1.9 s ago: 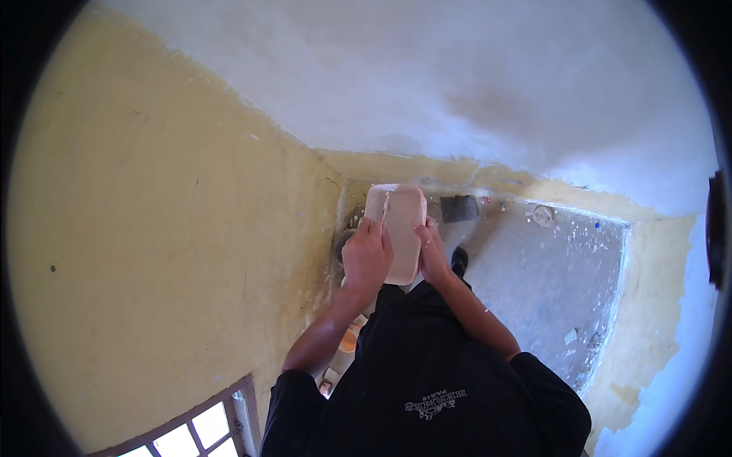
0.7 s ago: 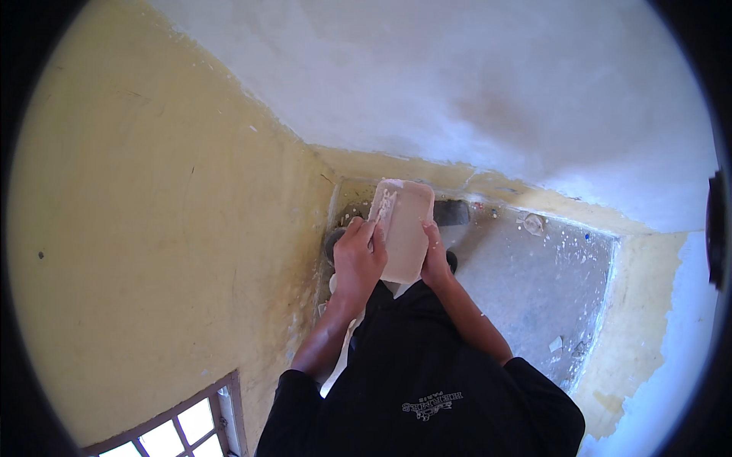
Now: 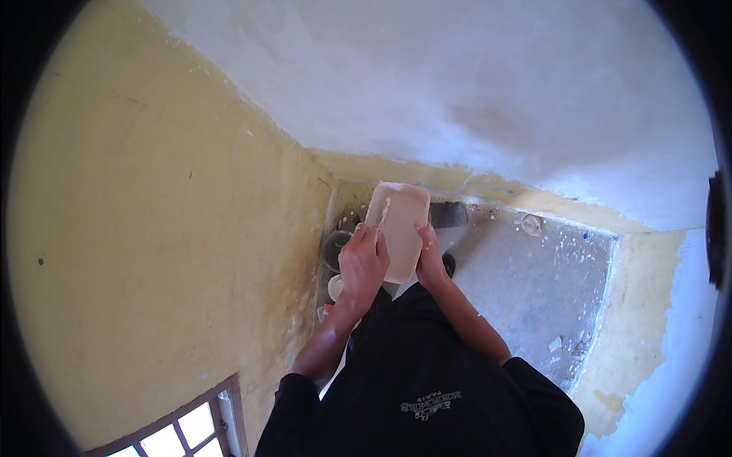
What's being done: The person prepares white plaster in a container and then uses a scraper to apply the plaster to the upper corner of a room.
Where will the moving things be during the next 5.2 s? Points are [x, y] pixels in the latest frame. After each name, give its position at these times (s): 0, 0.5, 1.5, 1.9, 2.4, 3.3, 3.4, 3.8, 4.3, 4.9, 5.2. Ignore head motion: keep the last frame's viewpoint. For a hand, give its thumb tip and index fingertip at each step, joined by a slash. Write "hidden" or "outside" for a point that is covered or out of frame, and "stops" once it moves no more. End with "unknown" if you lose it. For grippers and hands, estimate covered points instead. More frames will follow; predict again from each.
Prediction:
red plaster-covered scraper: [384, 214] [378, 209] [400, 234] [374, 224] [399, 226] [374, 208] [378, 208] [397, 210] [378, 209] [384, 234] [389, 230]
left hand: [382, 235]/[378, 237] [373, 229]/[370, 233] [392, 242]/[387, 243] [367, 235]/[366, 237] [393, 239]/[391, 244] [373, 231]/[369, 232] [378, 232]/[374, 232] [394, 232]/[391, 224] [376, 236]/[373, 232] [383, 250]/[381, 252] [383, 238]/[381, 241]

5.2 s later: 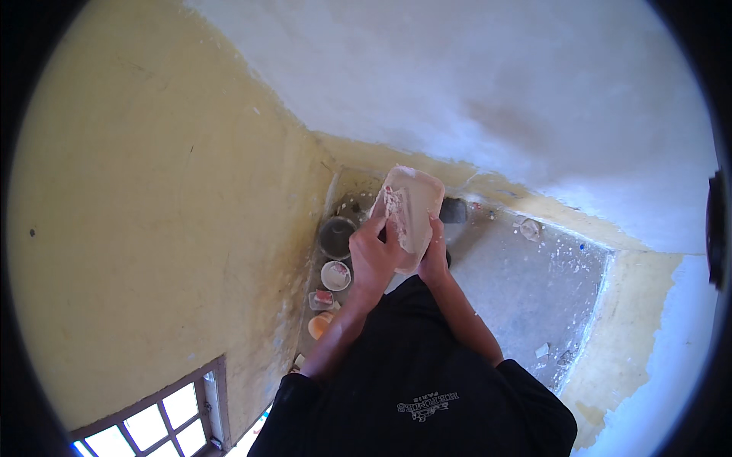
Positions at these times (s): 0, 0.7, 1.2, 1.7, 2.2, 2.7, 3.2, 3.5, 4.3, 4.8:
rectangular pink plastic plaster container: [408, 218] [449, 213] [475, 212] [483, 215] [484, 217] [481, 223] [480, 223] [482, 229] [462, 210] [445, 192]
red plaster-covered scraper: [398, 215] [456, 201] [479, 183] [489, 189] [495, 190] [492, 212] [477, 189] [489, 202] [479, 187] [447, 167]
left hand: [392, 222]/[388, 225] [447, 211]/[442, 215] [475, 201]/[470, 205] [482, 201]/[476, 206] [492, 208]/[488, 205] [480, 214]/[479, 214] [473, 207]/[469, 208] [485, 215]/[480, 216] [467, 197]/[465, 194] [432, 160]/[430, 158]
right hand: [432, 215]/[416, 206] [475, 208]/[454, 201] [499, 207]/[480, 200] [505, 210]/[487, 202] [504, 212]/[489, 207] [504, 214]/[487, 209] [505, 213]/[486, 209] [505, 219]/[486, 217] [488, 204]/[468, 197] [477, 186]/[454, 177]

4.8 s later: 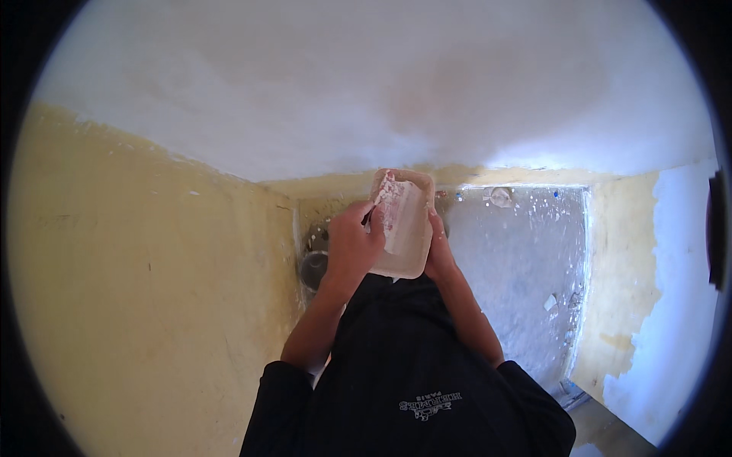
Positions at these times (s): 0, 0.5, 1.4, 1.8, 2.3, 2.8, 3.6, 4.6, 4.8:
rectangular pink plastic plaster container: [403, 223] [382, 219] [387, 208] [407, 204] [485, 199] [503, 203] [445, 244] [423, 244] [419, 249]
red plaster-covered scraper: [395, 210] [382, 191] [352, 206] [332, 187] [146, 49] [197, 109] [113, 127] [139, 165] [117, 160]
left hand: [378, 210]/[375, 206] [373, 206]/[370, 206] [336, 218]/[339, 209] [317, 212]/[312, 192] [185, 68]/[161, 57] [201, 127]/[206, 128] [131, 141]/[136, 139] [166, 173]/[158, 163] [139, 180]/[133, 173]
right hand: [432, 208]/[407, 203] [407, 203]/[383, 202] [418, 193]/[393, 189] [445, 190]/[419, 183] [521, 180]/[491, 171] [535, 186]/[508, 178] [480, 225]/[448, 213] [459, 232]/[427, 221] [454, 236]/[423, 224]

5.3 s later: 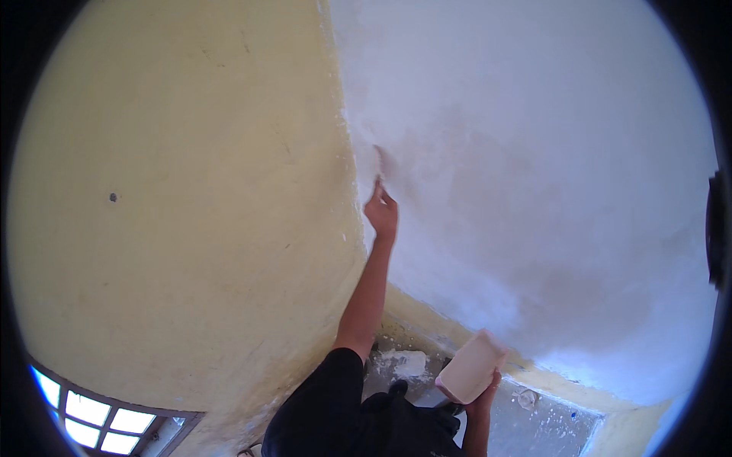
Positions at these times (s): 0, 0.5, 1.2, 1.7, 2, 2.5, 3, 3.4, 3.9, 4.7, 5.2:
rectangular pink plastic plaster container: [471, 367] [464, 364] [467, 365] [467, 359] [462, 362] [454, 357] [459, 353] [467, 361] [460, 358] [464, 364] [456, 353]
red plaster-covered scraper: [379, 165] [354, 124] [371, 175] [449, 143] [385, 192] [346, 207] [402, 207] [406, 232] [377, 213] [382, 217] [361, 255]
left hand: [376, 191]/[373, 177] [371, 154]/[363, 142] [369, 170]/[371, 174] [437, 167]/[438, 148] [396, 216]/[388, 200] [343, 214]/[345, 215] [404, 229]/[402, 217] [406, 254]/[402, 241] [373, 223]/[375, 224] [381, 228]/[384, 224] [357, 260]/[357, 257]
right hand: [497, 365]/[479, 351] [493, 363]/[475, 349] [498, 364]/[482, 350] [495, 360]/[479, 347] [492, 361]/[475, 347] [482, 356]/[466, 344] [489, 353]/[472, 339] [493, 358]/[479, 346] [484, 355]/[468, 343] [491, 361]/[473, 350] [483, 349]/[466, 340]

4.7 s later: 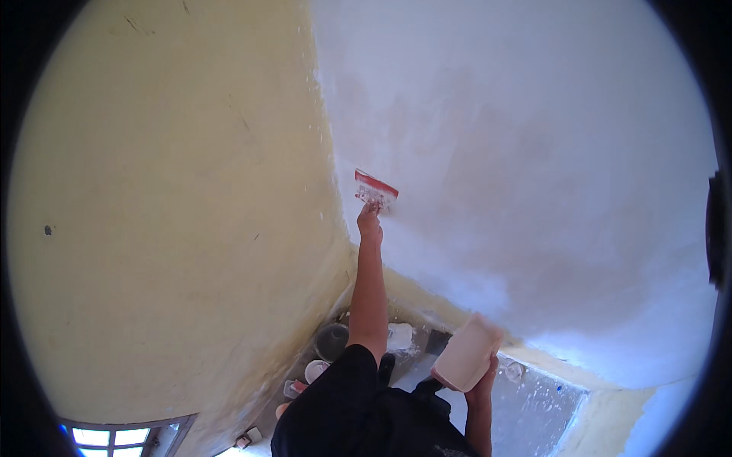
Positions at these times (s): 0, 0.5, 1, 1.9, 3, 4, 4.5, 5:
rectangular pink plastic plaster container: [468, 353] [460, 342] [464, 347] [470, 350] [467, 341] [457, 344] [454, 345] [453, 336]
red plaster-covered scraper: [375, 191] [351, 231] [363, 188] [427, 243] [446, 238] [379, 177] [362, 208] [458, 239]
left hand: [374, 203]/[377, 198] [347, 236]/[346, 233] [370, 200]/[369, 194] [418, 264]/[415, 250] [445, 264]/[443, 245] [396, 199]/[386, 186] [358, 208]/[361, 210] [444, 249]/[444, 245]
right hand: [496, 351]/[477, 338] [488, 339]/[470, 328] [494, 345]/[476, 332] [497, 351]/[480, 338] [490, 347]/[476, 333] [479, 351]/[467, 336] [477, 350]/[465, 335] [474, 342]/[462, 328]

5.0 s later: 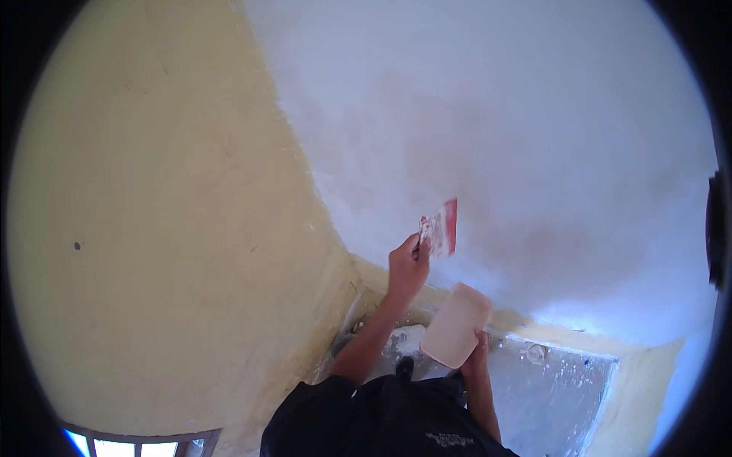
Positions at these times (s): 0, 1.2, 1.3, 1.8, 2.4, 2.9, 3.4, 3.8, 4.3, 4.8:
rectangular pink plastic plaster container: [456, 326] [457, 313] [456, 314] [472, 319] [471, 324] [475, 326] [476, 324] [472, 332] [469, 329] [471, 326]
red plaster-covered scraper: [439, 230] [435, 298] [424, 283] [436, 145] [376, 109] [368, 140] [400, 204] [369, 150] [334, 184] [465, 144]
left hand: [427, 242]/[428, 237] [418, 297]/[427, 291] [406, 283]/[415, 275] [434, 178]/[436, 153] [396, 135]/[385, 120] [378, 168]/[370, 152] [400, 233]/[399, 219] [388, 174]/[374, 155] [332, 187]/[334, 184] [452, 176]/[451, 151]
right hand: [477, 329]/[465, 317] [478, 313]/[466, 306] [480, 316]/[467, 307] [495, 321]/[483, 312] [495, 325]/[483, 314] [498, 326]/[486, 314] [501, 325]/[489, 313] [495, 331]/[481, 318] stops

